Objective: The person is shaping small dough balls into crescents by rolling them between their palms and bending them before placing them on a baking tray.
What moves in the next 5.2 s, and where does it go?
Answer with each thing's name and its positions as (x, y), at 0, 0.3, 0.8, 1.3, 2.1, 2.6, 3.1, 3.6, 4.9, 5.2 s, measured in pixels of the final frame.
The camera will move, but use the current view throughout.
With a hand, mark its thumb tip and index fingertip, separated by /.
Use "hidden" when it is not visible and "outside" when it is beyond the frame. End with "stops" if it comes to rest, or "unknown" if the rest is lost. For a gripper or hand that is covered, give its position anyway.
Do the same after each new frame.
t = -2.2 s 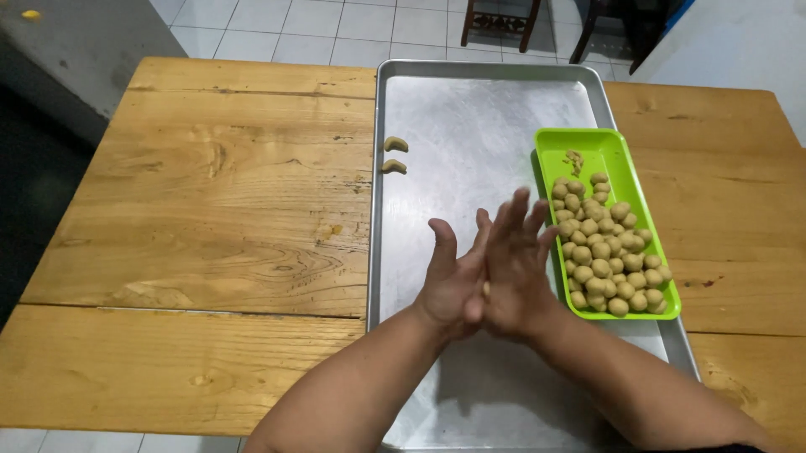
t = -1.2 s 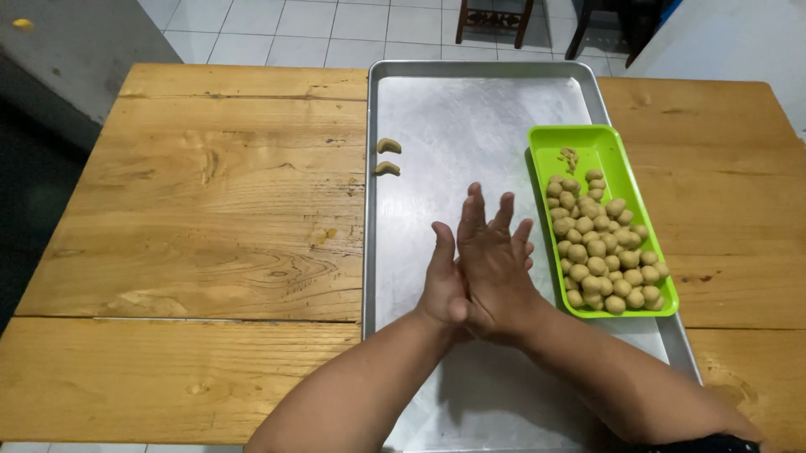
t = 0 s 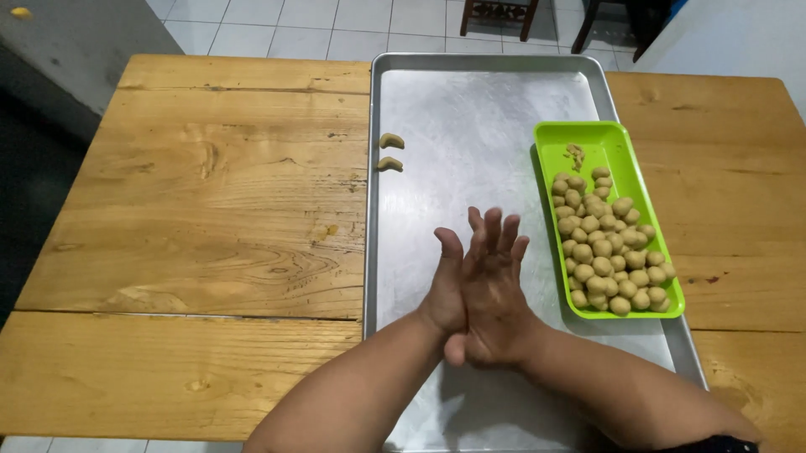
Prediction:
small dough piece: hidden hidden hidden hidden (472, 279) (458, 253) (448, 234) (380, 182) (389, 185) (389, 185)
left hand: (420, 224)/(492, 202) (431, 226)/(509, 210) (428, 231)/(474, 199) (422, 233)/(487, 196) (423, 213)/(474, 202) (500, 242)/(502, 201) (410, 180)/(406, 171) (364, 192)/(360, 182) (380, 197)/(381, 188) (433, 209)/(433, 206)
right hand: (447, 379)/(476, 232) (477, 307)/(512, 188) (461, 368)/(466, 240) (481, 274)/(513, 175) (476, 290)/(482, 261) (497, 264)/(489, 271) (453, 232)/(454, 221) (392, 187)/(395, 175) (505, 188)/(504, 179) (574, 188)/(577, 164)

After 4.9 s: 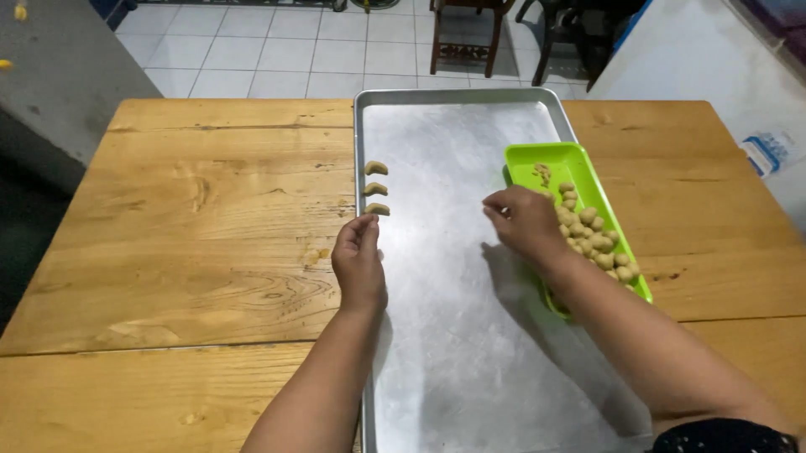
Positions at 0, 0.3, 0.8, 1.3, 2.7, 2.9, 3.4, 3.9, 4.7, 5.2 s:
small dough piece: hidden (546, 211) (480, 255) hidden (475, 302) (474, 303) (473, 305) (472, 307) hidden hidden
left hand: (374, 225)/(373, 217) (423, 233)/(422, 230) (446, 226)/(476, 238) (406, 249)/(472, 255) (407, 241)/(478, 228) (431, 284)/(484, 239) (409, 251)/(483, 237) (408, 246)/(496, 236) (407, 248)/(479, 238) (414, 235)/(495, 233)
right hand: (486, 210)/(485, 202) (549, 206)/(549, 185) (474, 265)/(475, 253) (458, 384)/(456, 277) (455, 323)/(494, 216) (437, 392)/(458, 262) (444, 331)/(467, 237) (493, 296)/(468, 219) (451, 371)/(452, 264) (452, 311)/(472, 211)

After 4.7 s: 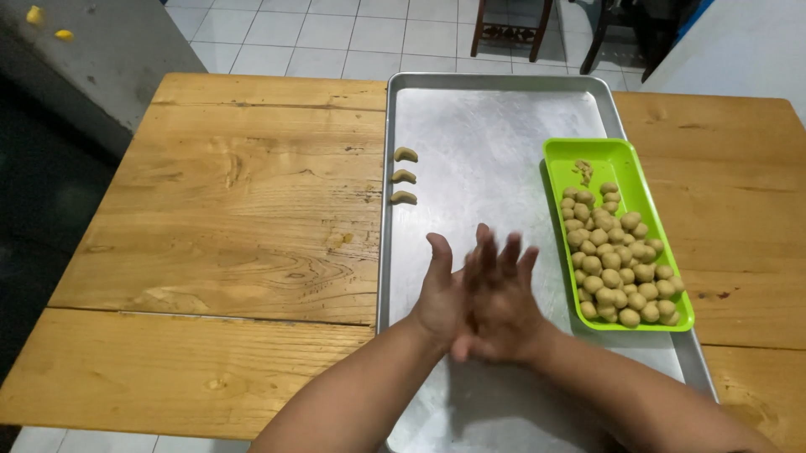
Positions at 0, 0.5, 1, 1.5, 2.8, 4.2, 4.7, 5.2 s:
small dough piece: hidden hidden hidden hidden hidden (452, 250) (398, 211) (398, 212)
left hand: (424, 237)/(502, 232) (432, 224)/(520, 228) (439, 224)/(514, 234) (420, 233)/(492, 219) (428, 247)/(506, 194) (396, 191)/(398, 169) (354, 176)/(359, 172) (363, 177)/(366, 174)
right hand: (459, 365)/(469, 257) (466, 305)/(497, 203) (447, 334)/(469, 222) (449, 377)/(446, 268) (470, 310)/(490, 211) (453, 253)/(456, 250) (399, 213)/(408, 211) (424, 235)/(428, 226)

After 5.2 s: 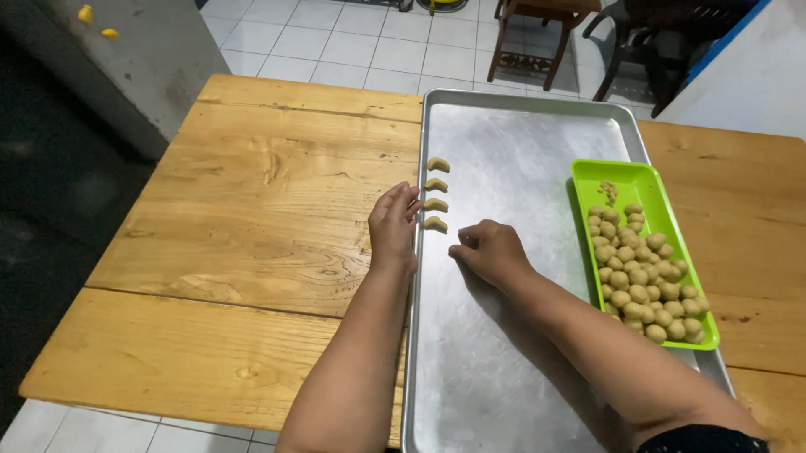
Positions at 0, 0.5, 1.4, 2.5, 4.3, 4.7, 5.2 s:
left hand: (409, 186)/(408, 184) (424, 228)/(430, 215) (429, 227)/(431, 216) (523, 240)/(552, 257) (445, 260)/(498, 242) (465, 230)/(563, 231) (465, 232)/(567, 247)
right hand: (458, 248)/(461, 239) (497, 257)/(491, 247) (444, 231)/(444, 220) (541, 280)/(546, 271) (479, 397)/(504, 269) (473, 373)/(512, 254) (501, 298)/(554, 213)

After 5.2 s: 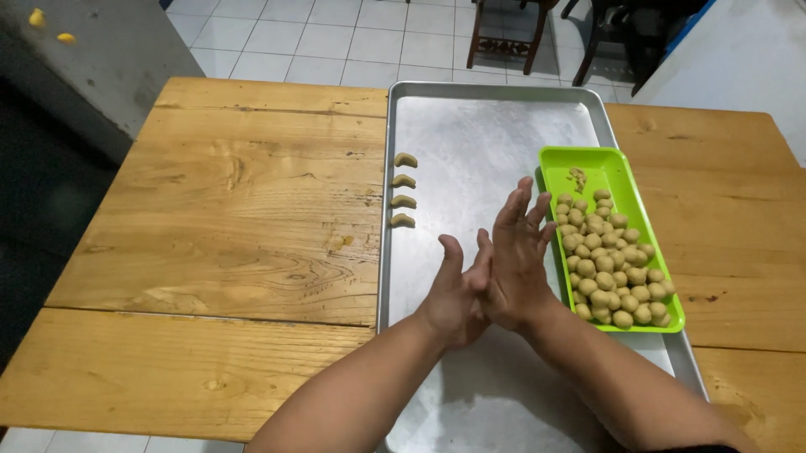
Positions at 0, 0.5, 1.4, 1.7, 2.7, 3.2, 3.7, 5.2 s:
small dough piece: hidden hidden (471, 294) hidden hidden hidden hidden (462, 260)
left hand: (418, 227)/(519, 236) (423, 231)/(515, 219) (411, 219)/(506, 216) (439, 245)/(492, 232) (433, 272)/(487, 225) (417, 245)/(471, 211) (418, 234)/(499, 208) (440, 219)/(424, 176)
right hand: (459, 290)/(508, 201) (435, 325)/(472, 223) (456, 320)/(472, 221) (443, 365)/(459, 251) (476, 282)/(512, 191) (455, 339)/(468, 239) (471, 292)/(493, 199) (462, 263)/(463, 252)

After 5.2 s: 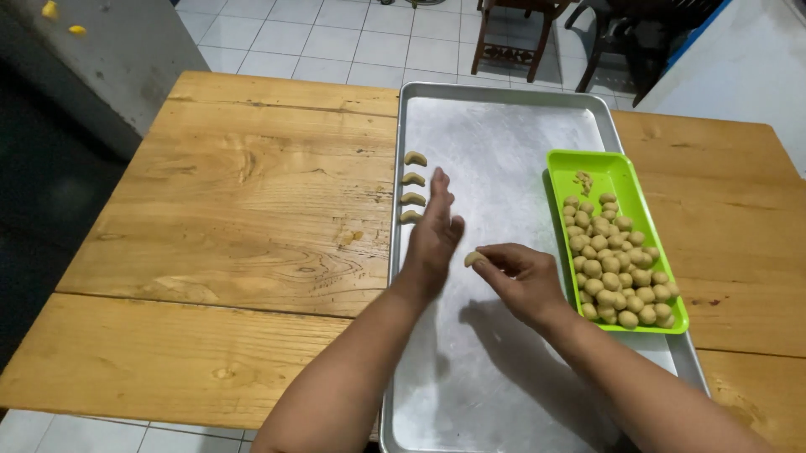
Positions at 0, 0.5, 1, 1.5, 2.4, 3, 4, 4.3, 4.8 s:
small dough piece: (474, 258) (410, 237) (411, 237) (413, 240) (414, 237) (414, 244) stops
left hand: (458, 215)/(439, 174) (403, 211)/(399, 200) (406, 239)/(402, 234) (404, 242)/(402, 237) (416, 242)/(416, 236) (416, 255)/(408, 244) (412, 260)/(408, 247) stops
right hand: (473, 261)/(474, 250) (409, 240)/(416, 233) (421, 243)/(423, 236) (449, 247)/(448, 232) (574, 244)/(577, 239) (482, 238)/(481, 224) (427, 204)/(426, 195) (414, 201)/(416, 191) (414, 205)/(415, 191)

